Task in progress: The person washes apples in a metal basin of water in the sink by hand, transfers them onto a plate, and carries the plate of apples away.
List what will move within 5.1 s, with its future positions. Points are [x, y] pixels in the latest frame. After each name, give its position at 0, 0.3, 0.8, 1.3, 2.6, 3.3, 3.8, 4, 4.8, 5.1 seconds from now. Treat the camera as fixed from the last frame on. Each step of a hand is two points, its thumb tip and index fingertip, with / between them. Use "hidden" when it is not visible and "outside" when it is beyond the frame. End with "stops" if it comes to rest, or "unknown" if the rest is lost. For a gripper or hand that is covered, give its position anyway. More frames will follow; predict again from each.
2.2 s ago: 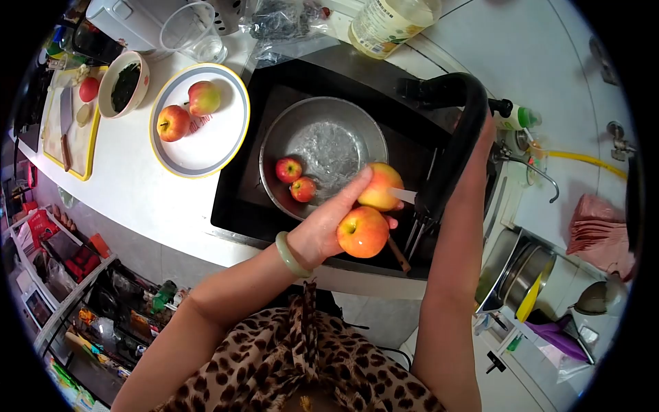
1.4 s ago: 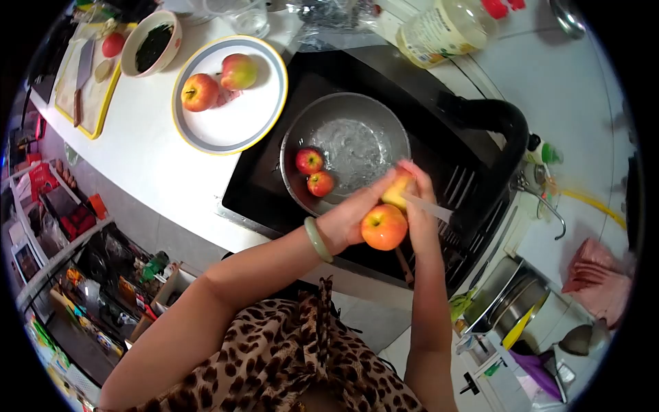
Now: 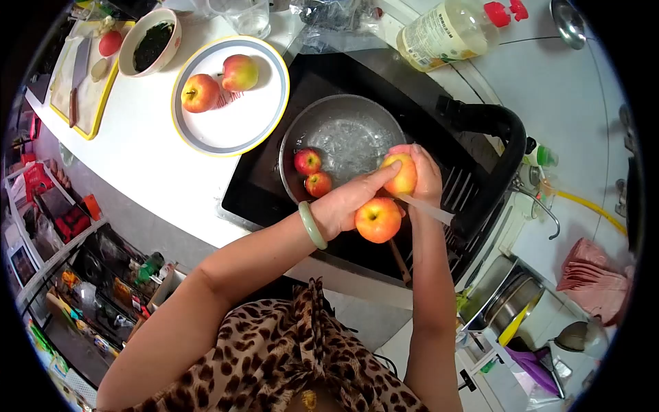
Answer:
yellow blushed apple: [398, 174] [401, 179] [402, 185] [401, 179] [325, 172] [204, 125] stops
orange-red apple: [378, 219] [385, 219] [378, 229] [383, 219] [343, 216] [244, 111] stops
red-orange apple: [318, 184] [318, 184] [318, 184] [318, 184] [318, 184] [318, 184] [332, 179] [339, 188] [368, 202] [366, 202]
left hand: [396, 163]/[410, 180] [387, 157]/[409, 171] [397, 170]/[411, 190] [390, 158]/[410, 172] [308, 161]/[322, 163] [233, 161]/[219, 133] [330, 165]/[324, 155] [350, 168]/[346, 170] [369, 184]/[376, 192] [359, 186]/[372, 189]
right hand: [408, 150]/[393, 149] [399, 175]/[398, 159] [417, 157]/[395, 161] [414, 159]/[398, 155] [335, 237]/[350, 186] [316, 116]/[325, 85] [323, 189]/[340, 165] [346, 191]/[349, 172] [379, 176]/[364, 183] [370, 188]/[366, 185]

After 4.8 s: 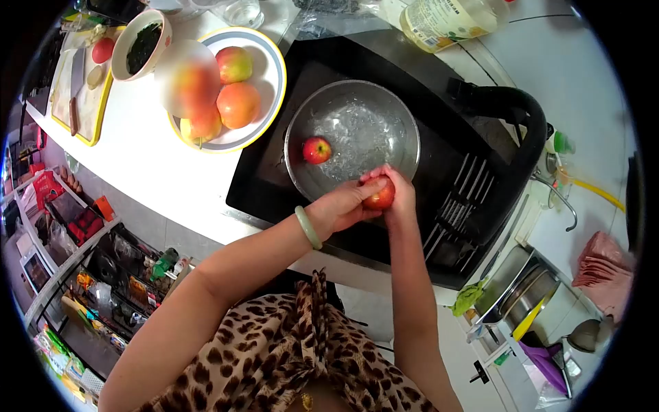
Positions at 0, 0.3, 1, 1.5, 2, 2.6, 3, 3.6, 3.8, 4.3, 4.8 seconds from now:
red-orange apple: [378, 193] [376, 193] [375, 189] [370, 186] [332, 164] [364, 183] [364, 178] [365, 178] [365, 179] [352, 172] [343, 167]
left hand: [378, 174]/[386, 183] [367, 177]/[382, 179] [373, 173]/[386, 178] [362, 169]/[375, 174] [324, 148]/[332, 152] [353, 170]/[367, 185] [358, 151]/[374, 158] [368, 160]/[372, 161] [364, 159]/[370, 163] [347, 150]/[356, 161] [334, 148]/[347, 155]
right hand: [389, 165]/[373, 173] [379, 178]/[375, 176] [388, 160]/[366, 167] [379, 161]/[360, 164] [369, 162]/[359, 157] [361, 189]/[371, 162] [382, 166]/[373, 153] [376, 184]/[374, 160] [376, 187]/[372, 165] [381, 170]/[378, 151] [366, 168]/[364, 157]

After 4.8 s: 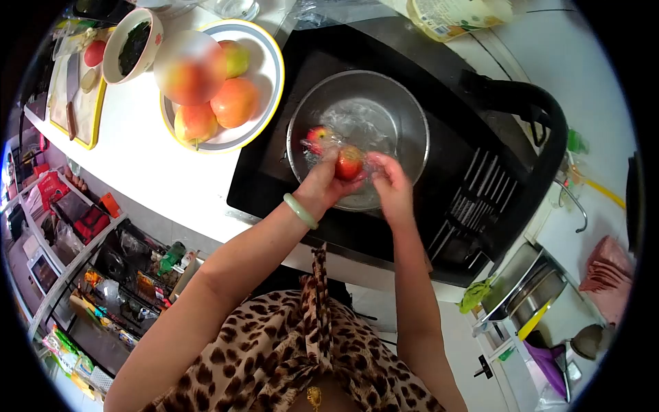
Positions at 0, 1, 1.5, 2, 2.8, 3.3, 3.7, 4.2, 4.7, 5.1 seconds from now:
red-orange apple: [349, 163] [361, 183] [352, 187] [345, 178] [339, 172] [332, 166] stops
red apple: [319, 139] [319, 139] [319, 139] [362, 138] [357, 184] [350, 218] [324, 214] [332, 195] [303, 126] [356, 173]
left hand: [339, 143]/[353, 149] [351, 155]/[377, 165] [367, 178]/[359, 169] [350, 154]/[349, 151] [363, 147]/[378, 155] [377, 172]/[393, 176] [366, 162]/[384, 164] [378, 164]/[394, 167] [325, 123]/[322, 123] [379, 156]/[388, 160]
right hand: [373, 166]/[370, 153] [361, 184]/[370, 160] [370, 150]/[366, 142] [357, 135]/[371, 122] [376, 149]/[368, 144] [390, 172]/[382, 169] [379, 171]/[378, 157] [389, 167]/[385, 159] [400, 134]/[386, 130] [391, 146]/[377, 148]

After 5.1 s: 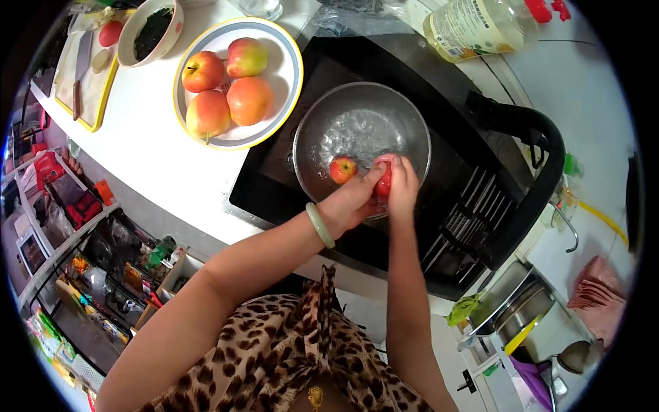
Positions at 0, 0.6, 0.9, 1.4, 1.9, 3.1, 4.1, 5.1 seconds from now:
red-orange apple: [343, 170] [343, 170] [369, 179] [404, 192] [453, 205] [443, 213] [373, 217] [263, 59]
red apple: [383, 179] [369, 193] [329, 141] [396, 150] [443, 151] [446, 164] [372, 173] [320, 184]
left hand: [384, 167]/[391, 171] [367, 166]/[377, 169] [329, 130]/[333, 128] [387, 130]/[407, 146] [431, 130]/[452, 156] [433, 148]/[456, 168] [364, 163]/[377, 173] [313, 178]/[319, 178]
right hand: [396, 158]/[381, 159] [381, 158]/[374, 148] [341, 187]/[338, 163] [492, 188]/[492, 179] [552, 135]/[542, 151] [486, 208]/[486, 198] [366, 242]/[391, 201] [273, 83]/[270, 36]

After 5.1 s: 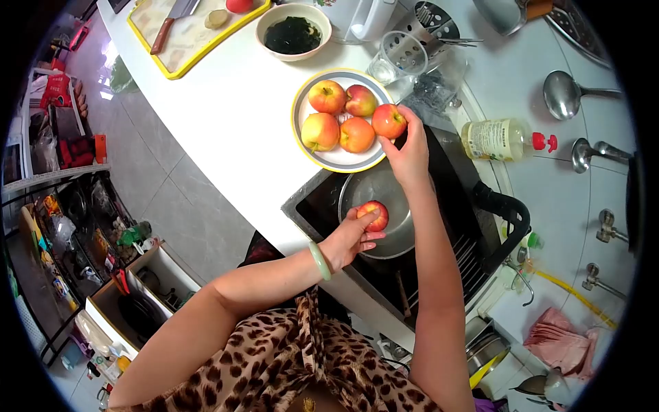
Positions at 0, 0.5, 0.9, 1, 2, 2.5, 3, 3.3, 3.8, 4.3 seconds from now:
red-orange apple: [389, 121] [376, 132] stops
red apple: [373, 216] [384, 211] [359, 117] stops
purple hand towel: [488, 405] [488, 405] [488, 405] [488, 405] [488, 405] [488, 405] [488, 405] [488, 405] outside outside
left hand: [378, 210]/[373, 212] [388, 225]/[393, 192] [352, 129]/[367, 97] [352, 128]/[362, 93] [386, 255]/[396, 239] [412, 234]/[412, 230] [395, 279]/[406, 269] [432, 359]/[439, 352] outside outside
right hand: [383, 137]/[401, 110] [381, 152]/[382, 116] [398, 166]/[409, 143] [402, 173]/[411, 150] [397, 240]/[399, 226] [417, 273]/[419, 263] [433, 333]/[439, 326] [456, 408]/[464, 408] outside outside

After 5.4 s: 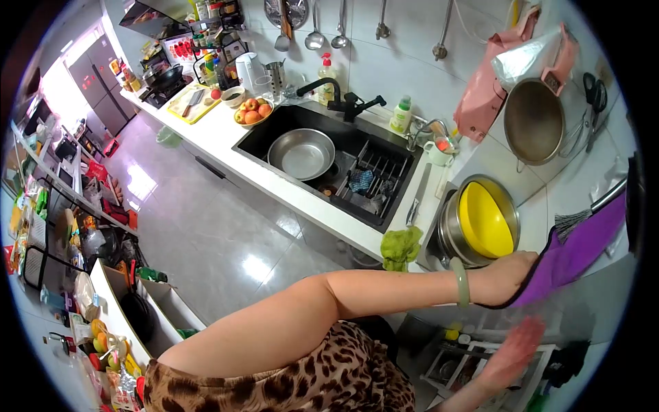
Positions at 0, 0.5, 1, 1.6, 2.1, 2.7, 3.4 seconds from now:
red-yellow apple with stem: [243, 109] [243, 109] [243, 109] [243, 109] [245, 112] [305, 193] [497, 394]
green-red apple: [259, 101] [259, 101] [259, 101] [259, 101] [262, 111] [339, 216] outside
yellow blushed apple: [241, 116] [241, 116] [241, 116] [241, 116] [238, 122] [276, 198] [497, 384]
orange-red apple: [252, 117] [252, 117] [252, 117] [252, 117] [247, 128] [273, 213] [470, 377]
red-orange apple: [265, 110] [265, 110] [265, 110] [265, 110] [262, 121] [297, 231] [458, 405]
red apple: [251, 105] [251, 105] [251, 105] [251, 105] [250, 113] [294, 208] [484, 403]
white plate with yellow and blue rim: [253, 113] [253, 113] [253, 113] [254, 113] [252, 120] [293, 219] [484, 406]
purple hand towel: [571, 255] [572, 278] [554, 253] stops
left hand: [538, 295]/[544, 285] [525, 349]/[541, 333] [329, 196]/[336, 196] [265, 121]/[269, 121] [260, 123]/[265, 121] [282, 231]/[292, 229] [458, 393]/[460, 391]
right hand: [532, 346]/[539, 314] [526, 335]/[529, 323] [489, 346]/[496, 338] [321, 350]/[319, 355] [290, 373]/[291, 373] outside outside

